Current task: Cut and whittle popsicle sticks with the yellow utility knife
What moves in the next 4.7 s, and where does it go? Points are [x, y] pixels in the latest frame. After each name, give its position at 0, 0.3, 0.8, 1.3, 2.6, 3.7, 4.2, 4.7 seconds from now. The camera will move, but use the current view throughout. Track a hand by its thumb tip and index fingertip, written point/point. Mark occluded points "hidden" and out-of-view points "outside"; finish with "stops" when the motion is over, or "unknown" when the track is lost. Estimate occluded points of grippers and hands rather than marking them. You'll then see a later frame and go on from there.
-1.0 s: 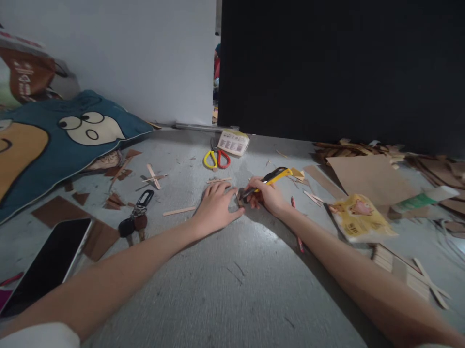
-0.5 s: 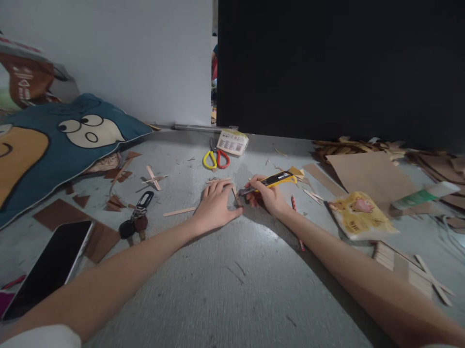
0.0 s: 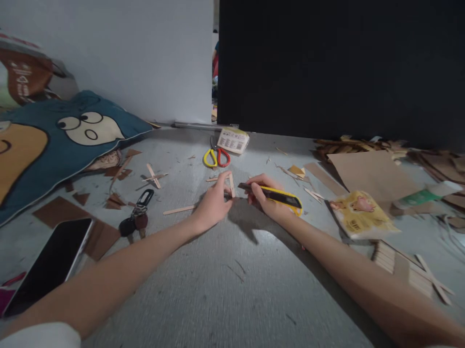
yellow and black utility knife: [275, 195] [268, 201] [265, 203] [266, 205] [271, 198] [260, 211] [261, 209] [264, 203]
left hand: [233, 200]/[232, 174] [233, 199]/[233, 174] [234, 199]/[234, 173] [235, 198]/[236, 173] [231, 195]/[233, 177] [231, 194]/[235, 189] [231, 194]/[236, 191] [230, 194]/[232, 193]
right hand: [250, 182]/[246, 187] [244, 190]/[237, 190] [242, 193]/[235, 192] [242, 194]/[236, 192] [246, 185]/[242, 186] [242, 197]/[235, 194] [241, 195]/[236, 194] [240, 189]/[236, 191]

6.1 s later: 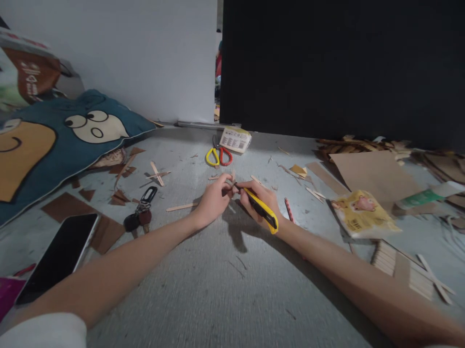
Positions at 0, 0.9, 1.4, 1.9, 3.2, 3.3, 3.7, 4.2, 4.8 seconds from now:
yellow and black utility knife: [259, 208] [265, 202] [266, 202] [274, 210] [262, 208] [262, 209] [264, 209] [274, 198] [249, 187]
wooden popsicle stick: [234, 182] [235, 180] [235, 179] [234, 180] [233, 177] [233, 178] [234, 179] [242, 187] [238, 190]
left hand: [233, 191]/[235, 185] [232, 190]/[237, 182] [235, 192]/[236, 183] [245, 191]/[235, 187] [240, 188]/[236, 173] [240, 189]/[237, 174] [240, 189]/[236, 172] [234, 190]/[243, 190] [234, 196]/[238, 198]
right hand: [241, 192]/[236, 190] [243, 186]/[238, 188] [244, 186]/[238, 188] [250, 188]/[243, 188] [243, 193]/[241, 187] [243, 193]/[241, 188] [243, 193]/[242, 188] [254, 183]/[251, 179] [256, 177]/[255, 172]

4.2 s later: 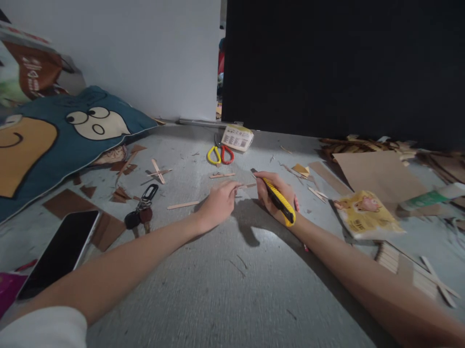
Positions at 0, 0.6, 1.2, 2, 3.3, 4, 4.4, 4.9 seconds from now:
yellow and black utility knife: [276, 197] [251, 185] [267, 179] [267, 177] [261, 192] stops
wooden popsicle stick: [243, 186] [240, 188] [239, 189] [238, 192] [248, 182] [254, 185] stops
left hand: [236, 189]/[244, 189] [236, 195]/[239, 197] [232, 192]/[231, 192] [218, 198]/[226, 196] [251, 194]/[244, 207] [252, 196]/[251, 210] [253, 198]/[250, 213] [251, 193]/[246, 209]
right hand: [256, 182]/[253, 177] [258, 176]/[257, 171] [258, 179]/[256, 170] [257, 177]/[253, 172] [251, 193]/[253, 195] [252, 192]/[252, 195] [252, 192]/[252, 197] [249, 195]/[250, 197]

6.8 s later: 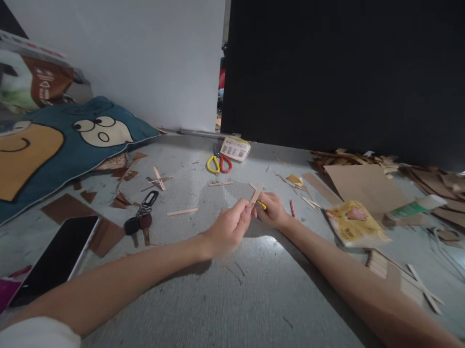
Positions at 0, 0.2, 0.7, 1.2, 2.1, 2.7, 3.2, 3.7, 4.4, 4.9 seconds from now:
yellow and black utility knife: [263, 206] [263, 206] [263, 205] [262, 206] [260, 203] [259, 202] [259, 203] [260, 204] [249, 195] [249, 195]
wooden popsicle stick: [255, 197] [255, 197] [254, 197] [254, 197] [250, 193] [247, 192] [246, 192] [249, 193] [237, 186] [240, 187]
left hand: [252, 207]/[252, 220] [252, 208]/[251, 220] [252, 208]/[250, 222] [252, 208]/[245, 223] [252, 202]/[243, 218] [250, 200]/[242, 215] [249, 200]/[242, 217] [251, 202]/[243, 218] [240, 195]/[234, 203] [242, 195]/[236, 204]
right hand: [251, 205]/[249, 208] [252, 204]/[249, 208] [250, 204]/[250, 209] [251, 204]/[250, 208] [249, 204]/[249, 207] [248, 202]/[252, 208] [249, 203]/[252, 208] [249, 204]/[251, 208] [248, 197]/[249, 200] [248, 195]/[247, 200]

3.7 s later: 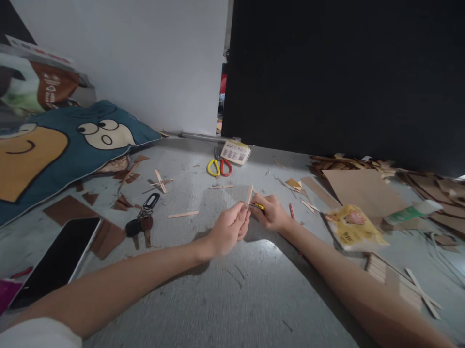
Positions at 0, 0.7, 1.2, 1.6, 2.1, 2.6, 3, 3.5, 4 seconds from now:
yellow and black utility knife: [260, 207] [250, 198] stops
wooden popsicle stick: [249, 196] [237, 189] stops
left hand: [252, 205]/[243, 221] [240, 198]/[234, 206] [242, 198]/[236, 207] [242, 199]/[237, 208] [241, 198]/[236, 208] stops
right hand: [249, 207]/[251, 211] [249, 200]/[249, 203] stops

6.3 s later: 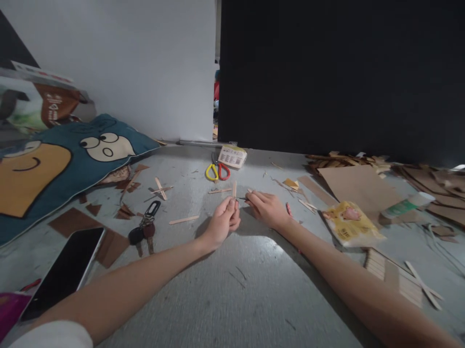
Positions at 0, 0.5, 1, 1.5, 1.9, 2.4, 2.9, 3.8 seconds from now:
yellow and black utility knife: [247, 200] [250, 197] [250, 201] [253, 196] [261, 226] stops
right hand: [247, 201]/[245, 203] [251, 199]/[248, 201] [252, 202]/[248, 204] [250, 199]/[246, 200] [243, 207]/[250, 223] [244, 206]/[252, 223] [239, 205]/[250, 225] [241, 206]/[248, 224]

